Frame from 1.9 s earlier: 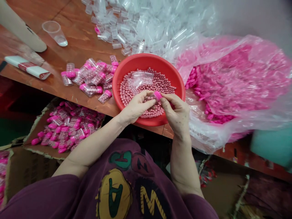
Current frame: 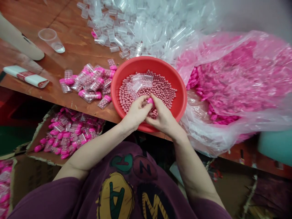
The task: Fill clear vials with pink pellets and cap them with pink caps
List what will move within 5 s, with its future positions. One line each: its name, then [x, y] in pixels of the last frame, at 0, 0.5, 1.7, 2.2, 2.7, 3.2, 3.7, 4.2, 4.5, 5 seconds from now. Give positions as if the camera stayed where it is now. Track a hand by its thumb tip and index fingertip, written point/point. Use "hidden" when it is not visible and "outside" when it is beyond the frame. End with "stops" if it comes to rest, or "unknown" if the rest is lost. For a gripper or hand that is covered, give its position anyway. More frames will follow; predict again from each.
clear plastic vial: hidden [148, 79] [160, 105] [175, 102] [156, 104] [157, 106] stops
pink cap: hidden hidden hidden [200, 93] [157, 96] [159, 96] [165, 103] [170, 103] [168, 103] [164, 103]
right hand: [144, 115]/[148, 94] [150, 87]/[148, 86] [189, 96]/[185, 96] [197, 94]/[197, 92] [162, 103]/[160, 94] [163, 99]/[164, 88] [162, 109]/[163, 101] [168, 107]/[167, 100] [167, 105]/[166, 99] [168, 107]/[164, 100]

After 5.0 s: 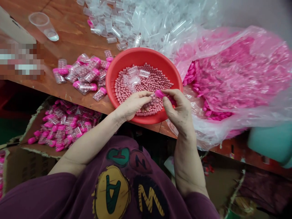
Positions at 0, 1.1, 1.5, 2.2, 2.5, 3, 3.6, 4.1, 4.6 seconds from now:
clear plastic vial: [152, 99] [152, 95] [147, 94] [146, 95] [146, 96] [147, 97] [147, 100] [150, 101] [151, 94]
pink cap: [160, 94] [159, 91] [153, 91] [154, 92] [153, 93] [153, 93] [152, 97] [155, 97] [154, 90]
left hand: [154, 98]/[157, 98] [153, 96]/[154, 92] [154, 93]/[153, 91] [156, 95]/[156, 93] [154, 97]/[155, 94] [156, 98]/[154, 95] [157, 100]/[154, 96] [157, 98]/[156, 97] unknown
right hand: [163, 98]/[160, 91] [164, 93]/[159, 89] [157, 94]/[153, 91] [157, 95]/[158, 87] [151, 102]/[153, 88] [144, 102]/[153, 87] [144, 103]/[151, 93] [142, 106]/[155, 92] [141, 106]/[158, 88]

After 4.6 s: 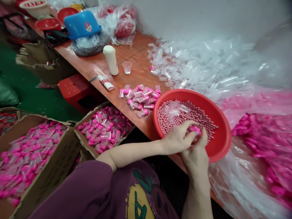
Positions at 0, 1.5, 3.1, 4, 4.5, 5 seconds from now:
right hand: [178, 139]/[200, 129] [176, 140]/[173, 138] [166, 142]/[166, 143] unknown

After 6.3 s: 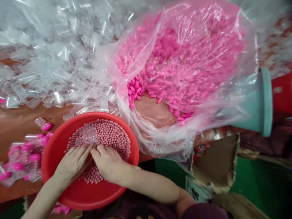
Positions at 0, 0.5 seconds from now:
left hand: [86, 154]/[95, 146] [102, 160]/[98, 147]

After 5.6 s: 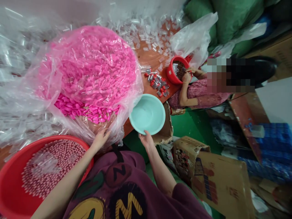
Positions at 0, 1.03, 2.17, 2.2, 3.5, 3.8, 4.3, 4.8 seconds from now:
clear plastic vial: hidden hidden hidden hidden [70, 143] [60, 151] [51, 159] [52, 159]
pink cap: hidden hidden hidden hidden hidden hidden [99, 125] [56, 147]
teal plastic basin: [147, 115] [146, 108] stops
left hand: [110, 130]/[110, 129] [67, 173]/[70, 167] [73, 154]/[76, 150] [73, 154]/[76, 150] [73, 144]/[72, 142] [57, 156]/[63, 149] [48, 165]/[54, 151] [46, 161]/[56, 150]
right hand: [144, 125]/[143, 126] [105, 99]/[112, 92] [98, 121]/[101, 115] [98, 122]/[101, 115] [94, 121]/[96, 119] [95, 125]/[97, 121] [96, 126]/[97, 123] [60, 152]/[56, 146]

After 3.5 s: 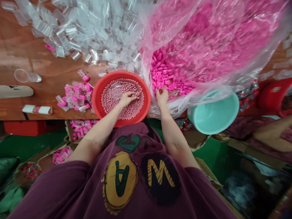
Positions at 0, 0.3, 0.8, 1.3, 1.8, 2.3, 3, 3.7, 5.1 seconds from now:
clear plastic vial: [136, 95] [136, 96] [140, 98] [144, 98] [143, 98] [141, 100] [137, 103] [133, 106] [79, 101]
pink cap: hidden hidden [161, 96] [148, 91] [146, 91] [144, 93] [141, 97] [134, 101] [79, 97]
left hand: [138, 97]/[136, 95] [136, 99]/[135, 96] [139, 101]/[142, 93] [146, 97]/[145, 94] [146, 98]/[146, 95] [147, 97]/[146, 96] [141, 97]/[140, 99] [138, 104]/[138, 103] [78, 98]/[77, 96]
right hand: [158, 90]/[159, 89] [157, 94]/[159, 92] [158, 95]/[159, 93] [148, 97]/[147, 91] [149, 96]/[148, 92] [146, 99]/[142, 97] [134, 108]/[139, 94] [131, 110]/[133, 97] [117, 103]/[117, 91]

